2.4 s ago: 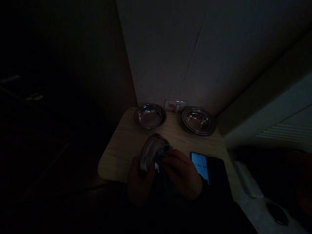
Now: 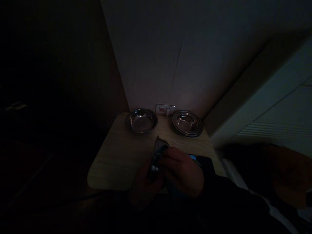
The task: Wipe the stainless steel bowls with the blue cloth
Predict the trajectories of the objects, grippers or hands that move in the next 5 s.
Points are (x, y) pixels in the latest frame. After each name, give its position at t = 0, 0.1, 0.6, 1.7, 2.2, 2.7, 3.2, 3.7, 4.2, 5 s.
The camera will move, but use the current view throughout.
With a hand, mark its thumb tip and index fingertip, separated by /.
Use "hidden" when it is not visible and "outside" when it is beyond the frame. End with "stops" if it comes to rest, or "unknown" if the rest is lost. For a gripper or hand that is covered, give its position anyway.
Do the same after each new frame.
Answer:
stainless steel bowl: (158, 156) (158, 158) (160, 158) (151, 163) (155, 169) (152, 164) (152, 165) (149, 166) (149, 170) (153, 165)
blue cloth: (168, 174) (171, 175) (165, 157) (165, 160) (161, 151) (157, 140) (155, 150) (155, 147) (153, 149) (163, 157)
left hand: (161, 168)/(160, 158) (162, 168)/(160, 157) (164, 172)/(164, 163) (149, 171)/(148, 165) (152, 169)/(154, 168) (150, 165)/(153, 168) (148, 167)/(152, 171) (148, 166)/(151, 170) (148, 165)/(150, 170) (146, 173)/(147, 162)
right hand: (161, 159)/(157, 159) (162, 157)/(158, 158) (168, 162)/(161, 161) (168, 157)/(164, 153) (158, 165)/(152, 162) (155, 157)/(149, 154) (154, 158)/(147, 157) (155, 160)/(148, 159) (151, 162)/(145, 162) (165, 156)/(161, 150)

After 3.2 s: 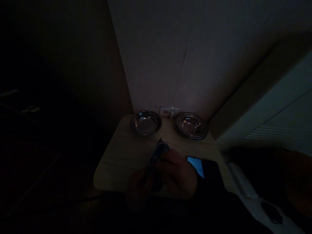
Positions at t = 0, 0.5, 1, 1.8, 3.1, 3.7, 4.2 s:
stainless steel bowl: (156, 169) (154, 170) (153, 174) (157, 168) (157, 170) (157, 162) (157, 162)
blue cloth: (160, 153) (160, 151) (157, 153) (168, 161) (161, 150) (162, 142) (162, 142)
left hand: (153, 171)/(156, 175) (153, 170)/(156, 174) (152, 169)/(155, 174) (151, 177)/(151, 165) (153, 166)/(157, 166) stops
right hand: (159, 162)/(152, 161) (160, 164)/(153, 163) (156, 166)/(150, 165) (170, 160)/(166, 154) (162, 162)/(155, 159) (163, 164)/(156, 161) (165, 159)/(158, 157)

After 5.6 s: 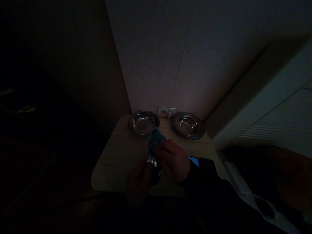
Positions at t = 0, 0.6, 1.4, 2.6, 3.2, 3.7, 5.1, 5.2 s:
stainless steel bowl: (154, 164) (156, 163) (150, 161) (147, 160) (148, 160) (152, 166) (153, 167) (155, 161)
blue cloth: (156, 140) (169, 158) (170, 168) (158, 149) (156, 145) (157, 144) (156, 143) (157, 138)
left hand: (151, 163)/(155, 164) (149, 165)/(152, 165) (141, 164)/(142, 162) (152, 164)/(150, 163) (151, 161)/(149, 161) (156, 163)/(155, 164) (156, 163)/(158, 166) (156, 164)/(158, 166)
right hand: (158, 158)/(152, 155) (166, 141)/(161, 140) (172, 159)/(170, 145) (160, 168)/(153, 159) (160, 157)/(153, 151) (161, 160)/(153, 156) (158, 160)/(153, 155) (160, 156)/(155, 151)

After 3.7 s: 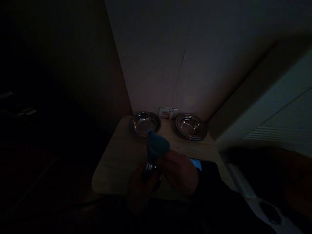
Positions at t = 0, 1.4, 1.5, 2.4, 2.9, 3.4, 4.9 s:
stainless steel bowl: (153, 169) (154, 169) (156, 164) (153, 163) (148, 164) (150, 164) (152, 162)
blue cloth: (157, 146) (157, 145) (158, 139) (170, 161) (169, 165) (171, 174) (164, 174)
left hand: (157, 166)/(156, 166) (157, 166)/(159, 168) (157, 167)/(159, 169) (150, 170)/(150, 168) (138, 169)/(139, 164) (140, 167)/(141, 164) (144, 166)/(146, 164)
right hand: (162, 163)/(154, 158) (159, 162)/(154, 157) (162, 159)/(156, 153) (169, 144)/(165, 143) (173, 150)/(167, 147) (171, 164)/(167, 150) (171, 156)/(172, 153)

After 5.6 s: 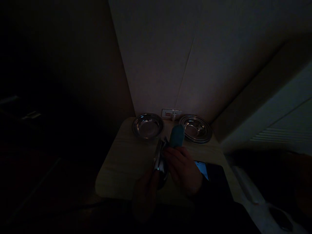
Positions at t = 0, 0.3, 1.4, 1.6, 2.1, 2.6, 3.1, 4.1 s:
stainless steel bowl: (160, 163) (162, 162) (155, 164) (157, 164) (158, 165) (156, 164) (156, 166) (148, 161)
blue cloth: (175, 140) (175, 137) (173, 145) (177, 145) (176, 140) (173, 136) (168, 139) (166, 153)
left hand: (156, 170)/(158, 168) (158, 171)/(162, 170) (152, 166)/(156, 168) (152, 167)/(156, 168) (154, 170)/(157, 173) (151, 169)/(155, 172) (151, 171)/(154, 172) (140, 168)/(141, 163)
right hand: (167, 168)/(159, 158) (171, 166)/(162, 157) (166, 172)/(156, 164) (166, 172)/(156, 164) (164, 163)/(155, 157) (159, 165)/(149, 159) (160, 162)/(148, 156) (163, 176)/(153, 166)

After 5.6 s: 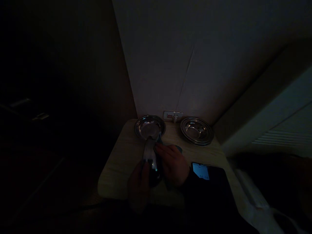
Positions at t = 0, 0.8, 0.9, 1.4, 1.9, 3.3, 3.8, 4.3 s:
blue cloth: (165, 146) (172, 150) (170, 150) (162, 184) (162, 184) (171, 164) (174, 165) (176, 167)
left hand: (147, 162)/(149, 161) (151, 163)/(154, 163) (149, 162)/(153, 162) (150, 162)/(154, 161) (148, 165)/(151, 165) (142, 173)/(142, 171) (137, 165)/(138, 162) (137, 162)/(139, 160)
right hand: (162, 164)/(152, 154) (167, 168)/(156, 154) (169, 178)/(156, 158) (167, 170)/(157, 159) (167, 170)/(156, 155) (176, 148)/(167, 141) (182, 152)/(178, 144) (184, 159)/(180, 148)

